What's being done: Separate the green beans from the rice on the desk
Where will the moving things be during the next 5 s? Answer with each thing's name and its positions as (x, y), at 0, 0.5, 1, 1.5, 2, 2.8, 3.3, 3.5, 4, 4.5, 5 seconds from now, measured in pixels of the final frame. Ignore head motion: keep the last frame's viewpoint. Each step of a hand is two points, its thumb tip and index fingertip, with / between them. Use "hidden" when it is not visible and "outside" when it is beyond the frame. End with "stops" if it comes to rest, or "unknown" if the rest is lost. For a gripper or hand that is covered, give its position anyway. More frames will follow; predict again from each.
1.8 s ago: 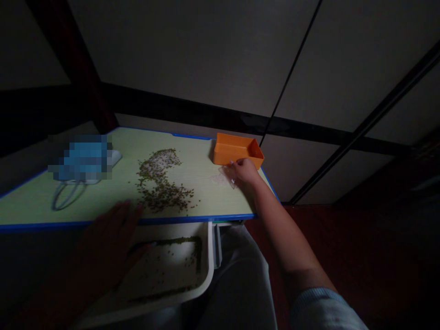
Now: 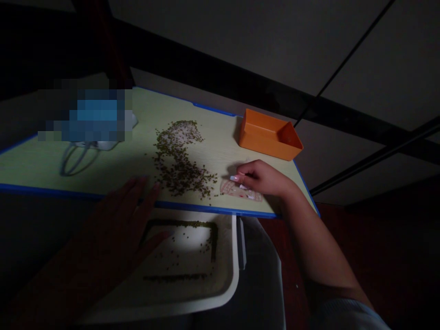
clear pink plastic protractor: (241, 190) (240, 193) (238, 192) (236, 192) (236, 193) (232, 195) (232, 196) (232, 196) (230, 197) (230, 200) (234, 193)
right hand: (232, 179)/(247, 186) (230, 183)/(246, 189) (228, 182)/(245, 188) (224, 182)/(243, 187) (224, 184)/(244, 188) (219, 185)/(240, 189) (218, 184)/(238, 188) (218, 185)/(238, 189) (215, 188)/(239, 189) (217, 191)/(237, 193) (221, 185)/(240, 189)

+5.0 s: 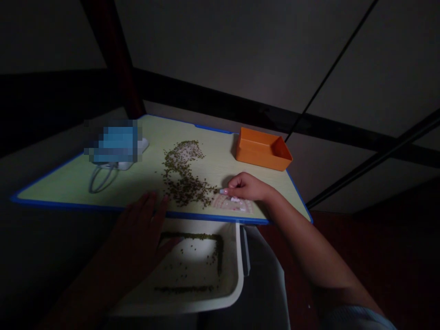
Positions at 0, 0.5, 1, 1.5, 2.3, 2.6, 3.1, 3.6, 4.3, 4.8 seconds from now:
clear pink plastic protractor: (232, 202) (246, 195) (253, 190) (253, 190) (255, 190) (254, 192) (254, 190) (246, 198) (218, 212) (217, 210)
left hand: (174, 235)/(166, 201) (176, 229)/(167, 199) (177, 225)/(167, 197) (177, 226)/(167, 196) (177, 228)/(169, 197) (178, 229)/(168, 197) (177, 228)/(167, 197) (176, 227)/(167, 198) (179, 239)/(170, 202) (178, 241)/(171, 202)
right hand: (220, 196)/(237, 198) (245, 178)/(246, 192) (261, 175)/(255, 189) (263, 173)/(259, 190) (264, 178)/(259, 192) (264, 180)/(259, 192) (263, 176)/(259, 191) (262, 190)/(251, 202) (206, 221)/(216, 226) (210, 213)/(217, 217)

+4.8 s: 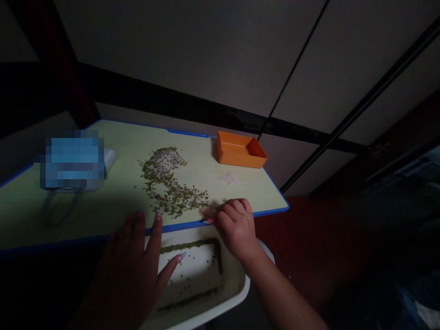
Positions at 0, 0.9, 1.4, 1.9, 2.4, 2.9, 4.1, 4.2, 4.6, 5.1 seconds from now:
clear pink plastic protractor: (213, 214) (240, 207) (225, 210) (226, 207) (223, 207) (220, 207) (218, 208) (219, 207) (217, 202) (212, 202)
right hand: (207, 218)/(214, 221) (238, 203)/(241, 205) (221, 213)/(227, 217) (223, 210)/(229, 215) (220, 210)/(225, 213) (218, 209)/(225, 213) (218, 213)/(224, 217) (219, 210)/(225, 214) (217, 198)/(222, 201) (213, 198)/(217, 199)

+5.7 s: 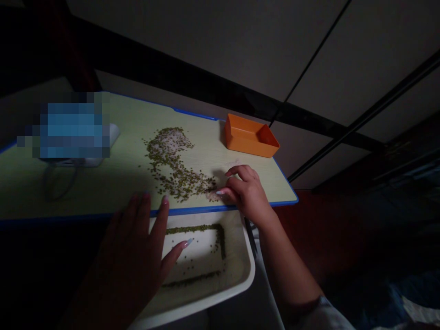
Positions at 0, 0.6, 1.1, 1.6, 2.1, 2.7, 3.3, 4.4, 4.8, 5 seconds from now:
clear pink plastic protractor: (217, 192) (217, 193) (216, 196) (215, 197) (216, 197) (216, 195) (244, 190) (229, 195) (235, 194) (235, 193)
right hand: (219, 189)/(224, 191) (221, 182)/(221, 186) (217, 188)/(214, 188) (209, 194)/(214, 190) (208, 195)/(215, 190) (209, 195)/(217, 189) (246, 185)/(241, 186) (226, 200)/(223, 193) (233, 200)/(229, 191) (233, 199)/(229, 189)

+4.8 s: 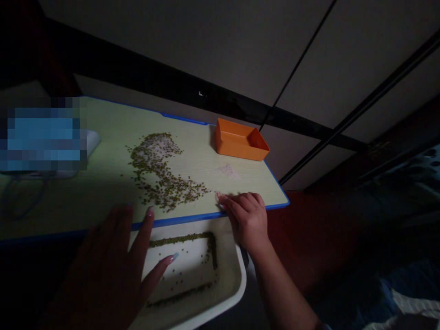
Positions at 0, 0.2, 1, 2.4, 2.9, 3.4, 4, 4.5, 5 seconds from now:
clear pink plastic protractor: (225, 201) (225, 199) (222, 205) (221, 200) (221, 201) (221, 200) (216, 203) (218, 199) (216, 198)
right hand: (224, 207)/(219, 197) (224, 205)/(220, 196) (226, 211)/(219, 205) (221, 205)/(217, 202) (220, 204)/(218, 201) (221, 204)/(218, 201) (215, 207)/(213, 203) (217, 203)/(214, 200) (214, 201)/(213, 198)

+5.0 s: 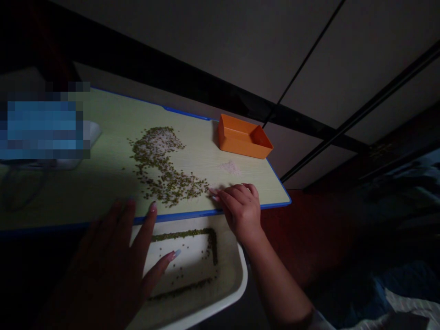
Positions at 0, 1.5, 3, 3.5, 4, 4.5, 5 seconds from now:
clear pink plastic protractor: (219, 194) (219, 187) (237, 169) (239, 176) (227, 169) (216, 163) (207, 167)
right hand: (216, 198)/(215, 194) (214, 188)/(212, 185) (250, 160)/(244, 173) (249, 163)/(245, 177) unknown

